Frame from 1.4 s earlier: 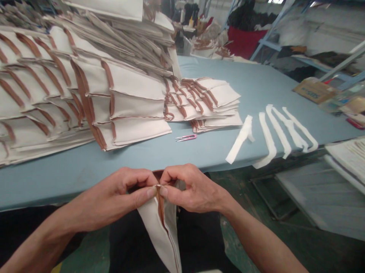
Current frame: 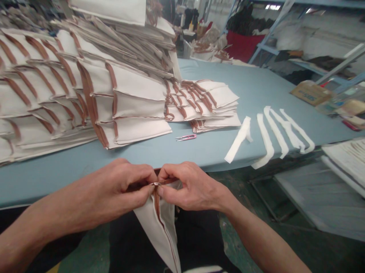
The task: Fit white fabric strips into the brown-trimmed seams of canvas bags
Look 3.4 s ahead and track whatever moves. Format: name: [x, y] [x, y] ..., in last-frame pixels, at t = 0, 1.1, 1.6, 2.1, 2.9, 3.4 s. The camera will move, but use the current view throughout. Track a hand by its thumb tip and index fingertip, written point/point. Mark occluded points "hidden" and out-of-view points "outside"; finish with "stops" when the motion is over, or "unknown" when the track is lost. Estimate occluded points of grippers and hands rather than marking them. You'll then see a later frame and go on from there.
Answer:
open canvas bag with brown trim: [161, 224] [158, 218] [163, 210] [160, 210] [173, 196] [180, 199]
left hand: [153, 188]/[145, 201] [146, 185]/[145, 200] [156, 176]/[161, 184] [158, 181]/[147, 193] [171, 164]/[164, 176] [181, 191]/[183, 194]
right hand: [160, 190]/[162, 190] [159, 187]/[165, 191] [166, 179]/[171, 181] [165, 184]/[166, 184] [163, 165]/[165, 161] [187, 197]/[186, 189]

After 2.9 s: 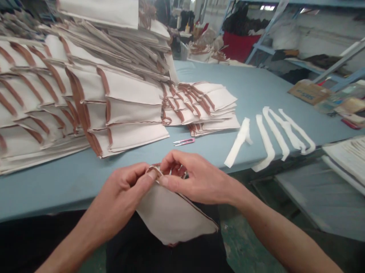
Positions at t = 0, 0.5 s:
open canvas bag with brown trim: [170, 214] [178, 216]
left hand: [168, 178]/[161, 190] [179, 208]/[181, 209]
right hand: [159, 178]/[162, 173] [185, 215]/[184, 206]

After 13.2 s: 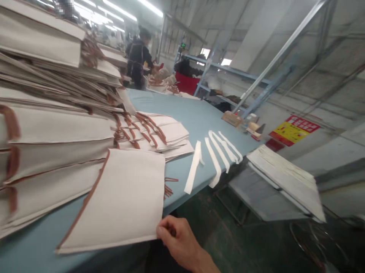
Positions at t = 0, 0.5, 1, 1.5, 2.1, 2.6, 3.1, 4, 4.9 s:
open canvas bag with brown trim: hidden hidden hidden [197, 235] [190, 239] [192, 229] [191, 221] hidden outside
flat canvas bag with brown trim: [121, 201] [125, 189] stops
white fabric strip: [193, 168] [193, 168] [193, 168] [195, 162] [195, 162] [205, 140] [208, 116] [140, 196] [127, 209]
right hand: [161, 225]/[160, 233] [189, 192]/[189, 185] [192, 183]/[191, 187] [194, 181]/[194, 185] [193, 179]/[194, 182] [215, 130]/[216, 132] [216, 113]/[215, 114] [138, 202]/[148, 209] [121, 242]/[110, 251]

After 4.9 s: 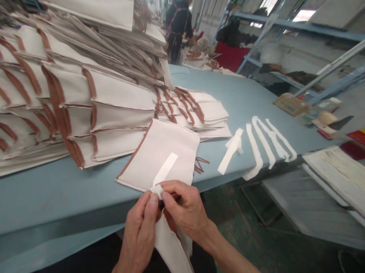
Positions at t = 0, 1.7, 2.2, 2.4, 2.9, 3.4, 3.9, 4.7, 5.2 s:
open canvas bag with brown trim: [170, 243] [164, 220] [160, 221] [158, 222] [153, 236] [183, 250] [176, 251] [168, 250] [139, 260]
white fabric strip: [164, 171] [192, 124] [198, 113] [200, 108] [197, 95] [185, 191] [168, 217] [167, 224] [154, 252]
white fabric strip: hidden [154, 165] [147, 167] [146, 163] stops
left hand: [155, 195]/[163, 203] [140, 184]/[141, 201] [136, 185]/[139, 201] [133, 183]/[141, 195] [153, 215]/[156, 229] [198, 218]/[186, 177] [174, 208]/[182, 207] [172, 225]/[176, 227] [115, 249]/outside
right hand: [163, 193]/[155, 197] [207, 99]/[205, 103] unknown

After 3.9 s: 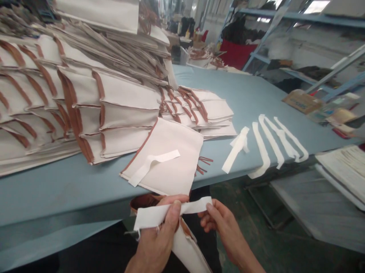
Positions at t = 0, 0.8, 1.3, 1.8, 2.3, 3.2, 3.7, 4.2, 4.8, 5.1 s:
open canvas bag with brown trim: [180, 243] [172, 242] [145, 251] [148, 241] [150, 237] [141, 238] [144, 233] [146, 229] [141, 238] [137, 237]
white fabric strip: [172, 212] [170, 216] [159, 244] [163, 237] [161, 237] [154, 231] [156, 226] [159, 226] [154, 232] [150, 232]
left hand: [177, 202]/[185, 202] [176, 219]/[179, 221] [122, 239]/[131, 269] unknown
right hand: [205, 201]/[203, 212] [176, 208]/[175, 216] [158, 238]/[160, 249] [160, 232]/[164, 242] [159, 231]/[163, 242] [149, 228]/[156, 234] [151, 223]/[158, 229] [152, 227]/[160, 231] [146, 230]/[153, 234] [140, 231]/[148, 234]

